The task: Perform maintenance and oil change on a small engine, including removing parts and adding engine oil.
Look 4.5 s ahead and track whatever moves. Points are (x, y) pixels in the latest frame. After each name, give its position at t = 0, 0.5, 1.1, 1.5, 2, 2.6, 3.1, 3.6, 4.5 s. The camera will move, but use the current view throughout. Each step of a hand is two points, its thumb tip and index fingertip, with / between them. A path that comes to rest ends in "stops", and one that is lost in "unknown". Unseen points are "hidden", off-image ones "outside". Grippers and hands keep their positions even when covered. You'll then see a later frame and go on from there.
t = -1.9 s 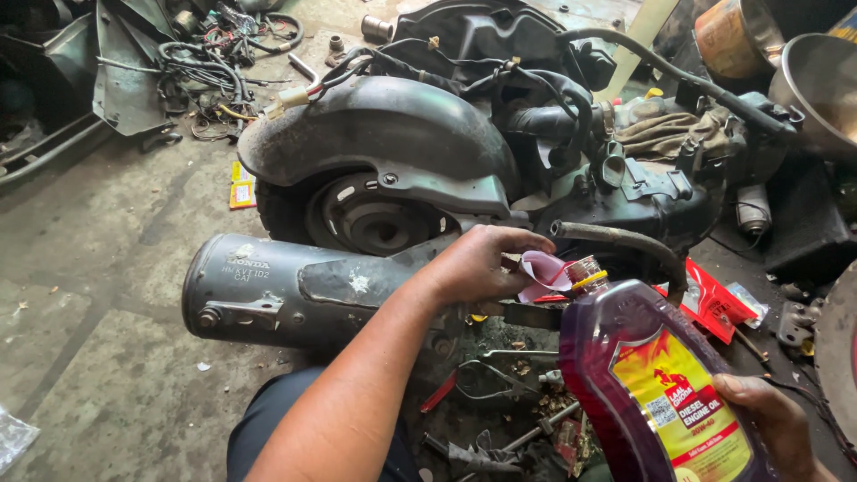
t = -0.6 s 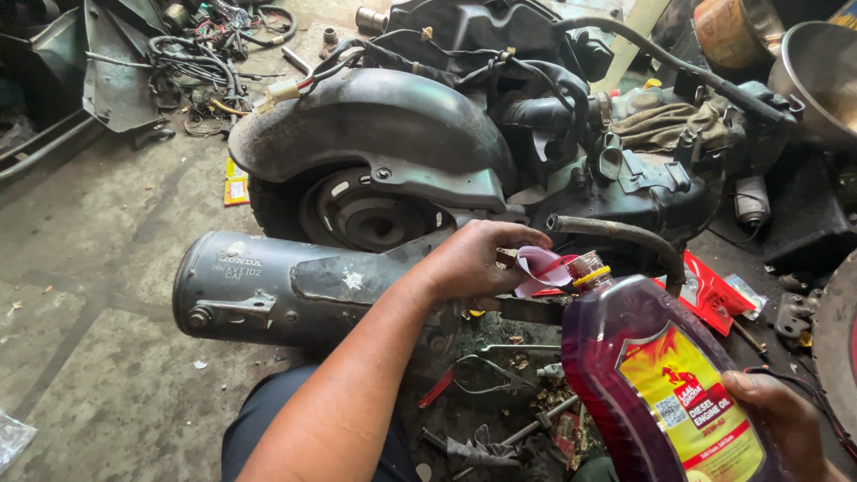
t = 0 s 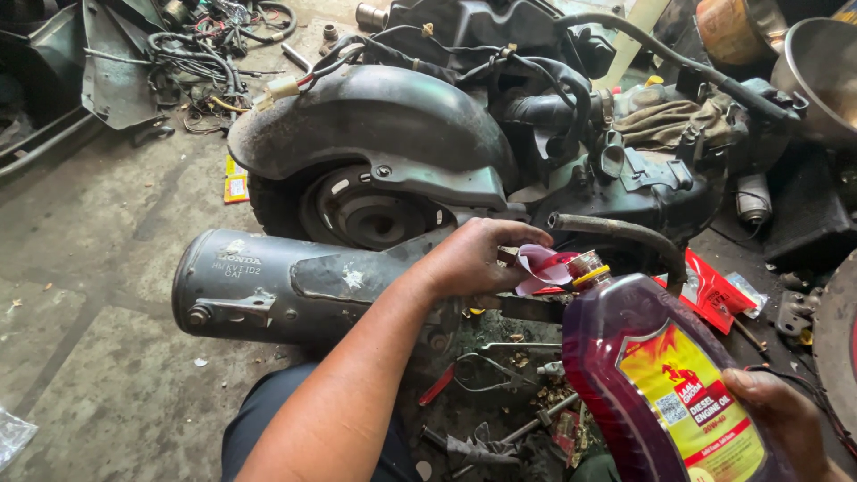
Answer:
engine oil bottle with yellow label: (666, 382) (662, 380) (666, 378) (666, 379) (663, 378) (663, 378) (668, 376) (663, 376) (639, 369)
right hand: (758, 382)/(737, 378) (745, 377)/(718, 379) (745, 374)/(715, 377) (753, 377)/(734, 377) (753, 377)/(740, 379) (741, 372)/(706, 376) (762, 373)/(746, 375) (747, 369)/(721, 370) (736, 399)/(724, 388)

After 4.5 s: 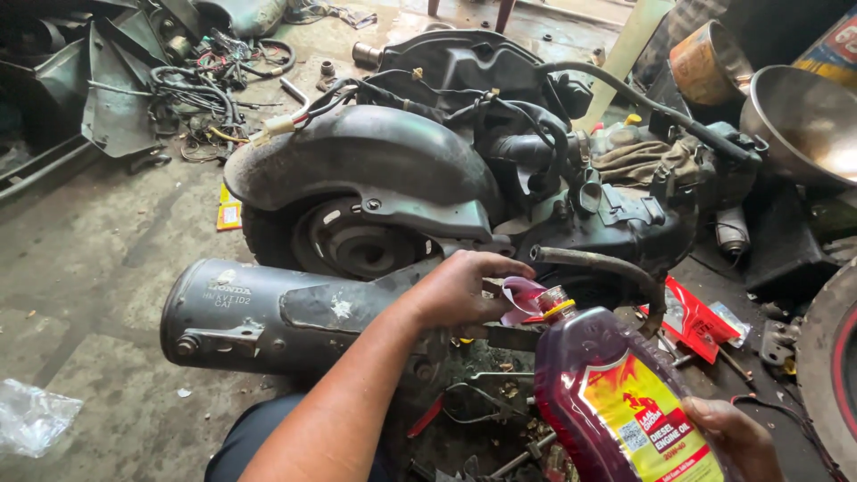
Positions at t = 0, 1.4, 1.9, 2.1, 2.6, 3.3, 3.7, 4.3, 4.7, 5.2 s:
right hand: (720, 427)/(709, 416) (775, 406)/(767, 389) (764, 456)/(756, 434) unknown

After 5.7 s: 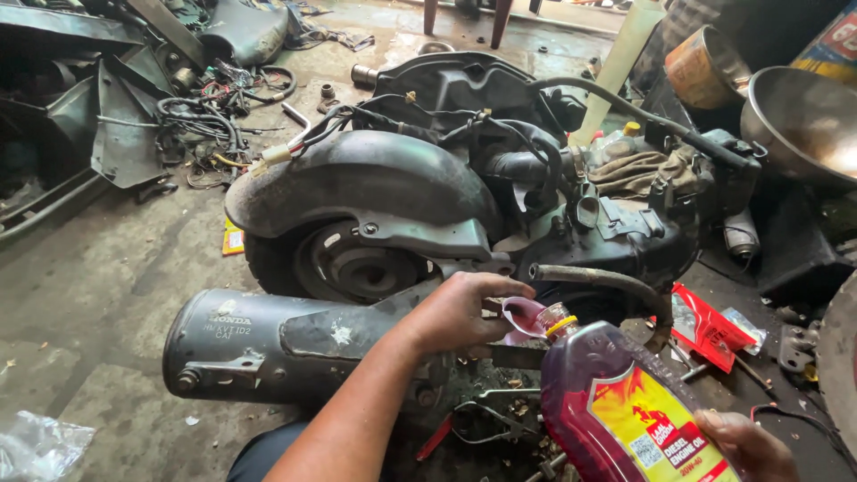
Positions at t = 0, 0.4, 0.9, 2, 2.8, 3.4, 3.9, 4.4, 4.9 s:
engine oil bottle with yellow label: (632, 407) (640, 406) (644, 410) (650, 409) (652, 408) (650, 410) (652, 408) (654, 409) (646, 410)
right hand: (826, 406)/(798, 402) (754, 435)/(740, 430) (738, 447)/(728, 429) (739, 417)/(716, 413) (734, 399)/(695, 411) (731, 401)/(690, 412) (741, 402)/(717, 416) (736, 398)/(696, 409) (729, 403)/(694, 406)

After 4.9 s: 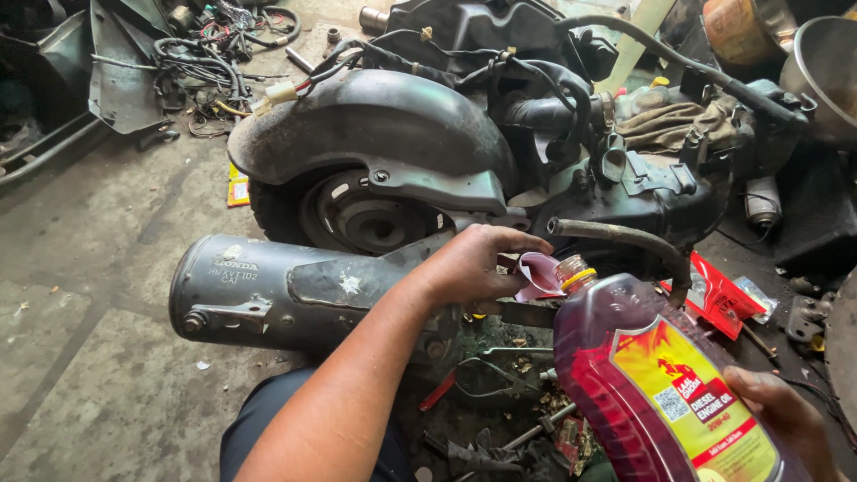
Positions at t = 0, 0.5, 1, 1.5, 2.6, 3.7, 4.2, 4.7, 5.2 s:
engine oil bottle with yellow label: (660, 379) (666, 377) (664, 377) (673, 372) (676, 371) (670, 375) stops
right hand: (751, 377)/(711, 378) (751, 372)/(702, 380) (752, 374)/(718, 375) (769, 374)/(739, 372) (774, 405)/(762, 380) (759, 385)/(727, 377) (761, 419)/(755, 378) (752, 370)/(720, 375) (771, 388)/(751, 376)

